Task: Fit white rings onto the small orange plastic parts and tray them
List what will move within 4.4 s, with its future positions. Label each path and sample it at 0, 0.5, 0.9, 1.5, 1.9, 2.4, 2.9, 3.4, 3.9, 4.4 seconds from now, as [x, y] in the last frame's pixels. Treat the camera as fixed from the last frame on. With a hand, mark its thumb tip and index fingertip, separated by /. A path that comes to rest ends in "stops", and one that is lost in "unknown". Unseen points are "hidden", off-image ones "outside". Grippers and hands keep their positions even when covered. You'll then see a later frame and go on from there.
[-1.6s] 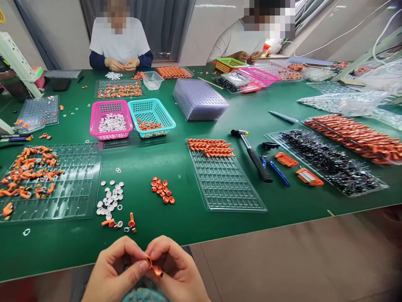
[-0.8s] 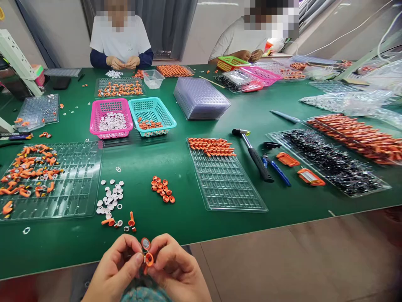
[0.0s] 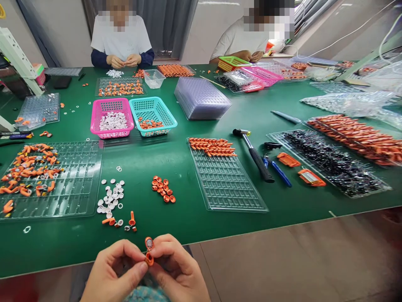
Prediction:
left hand: [148, 262]/[143, 265] [151, 259]/[143, 265] [152, 262]/[147, 257] [142, 258]/[151, 254] [140, 255]/[151, 250] [138, 253]/[149, 248] [139, 256]/[147, 253] [141, 259]/[152, 254] [149, 257]/[148, 256] [150, 261]/[149, 258]
right hand: [149, 265]/[150, 256] [151, 263]/[154, 259] [150, 264]/[155, 263] [158, 266]/[149, 253] [157, 261]/[150, 260] [154, 261]/[149, 261] [152, 261]/[147, 254] [155, 259]/[149, 254] [153, 261]/[148, 260] [156, 262]/[147, 264]

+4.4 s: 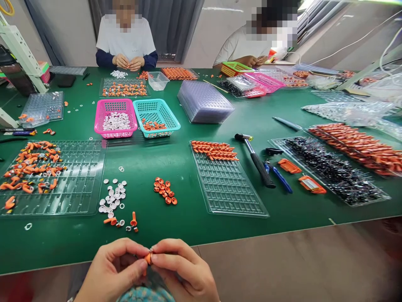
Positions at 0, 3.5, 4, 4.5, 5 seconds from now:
orange earbud shell with cap: [148, 260] [154, 279] [154, 287] [155, 296] outside
right hand: [158, 262]/[150, 264] [160, 286]/[155, 282] unknown

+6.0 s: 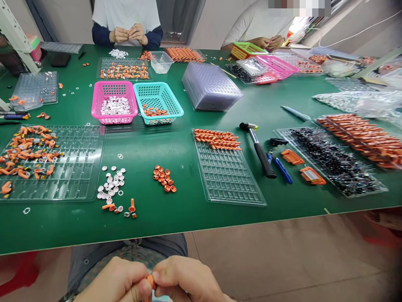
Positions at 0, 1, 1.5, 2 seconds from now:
left hand: [164, 278]/outside outside unknown
right hand: [157, 286]/[152, 288] outside unknown

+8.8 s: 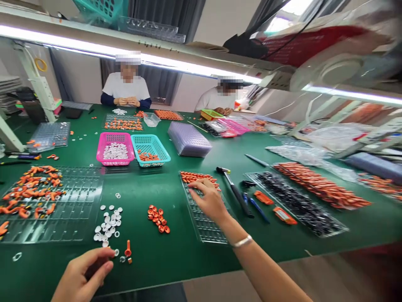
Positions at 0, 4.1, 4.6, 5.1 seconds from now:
orange earbud shell with stem and speaker: [128, 249] [123, 210] [122, 209] [126, 212]
left hand: [110, 259]/[115, 253] [120, 206]/[115, 211] [120, 206]/[116, 210] [121, 209]/[119, 213]

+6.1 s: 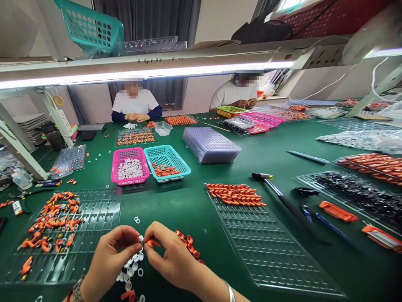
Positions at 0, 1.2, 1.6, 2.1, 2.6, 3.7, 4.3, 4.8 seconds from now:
orange earbud shell with stem and speaker: [152, 243] [153, 247] [152, 248] [162, 233] [160, 241] outside outside outside
left hand: [143, 247]/[140, 241] [137, 251]/[142, 241] [138, 251]/[140, 242] [117, 231]/[120, 234] [123, 231]/[129, 236] outside outside outside
right hand: [149, 247]/[148, 249] [150, 250]/[150, 255] [147, 254]/[147, 256] [154, 231]/[158, 237] [149, 242]/[154, 244] outside outside outside

